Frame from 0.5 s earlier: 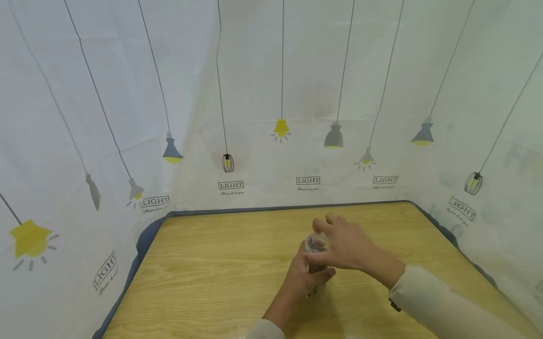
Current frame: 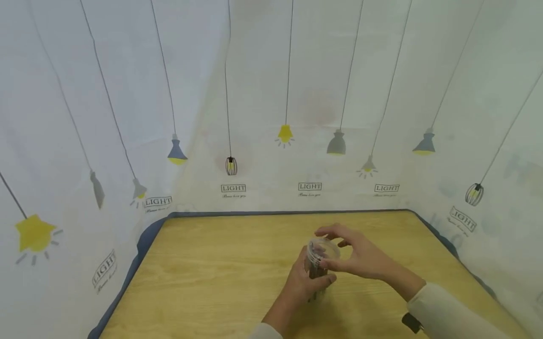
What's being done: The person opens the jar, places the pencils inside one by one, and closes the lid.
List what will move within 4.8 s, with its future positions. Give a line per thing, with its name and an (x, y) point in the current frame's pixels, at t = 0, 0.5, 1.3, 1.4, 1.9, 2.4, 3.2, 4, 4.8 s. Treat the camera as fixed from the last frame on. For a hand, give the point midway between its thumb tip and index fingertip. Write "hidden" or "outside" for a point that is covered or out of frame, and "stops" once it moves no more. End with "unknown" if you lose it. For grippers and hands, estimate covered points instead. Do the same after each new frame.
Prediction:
clear round plastic lid: (324, 249) (322, 249) (327, 248) (326, 247) (330, 237) (325, 246) stops

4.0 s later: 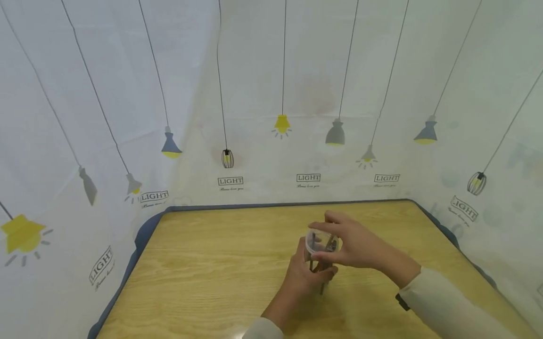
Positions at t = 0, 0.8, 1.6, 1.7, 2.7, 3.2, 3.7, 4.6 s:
right hand: (310, 239) (313, 235) (317, 231) (318, 233) (316, 234) (320, 229) (321, 232) (316, 236)

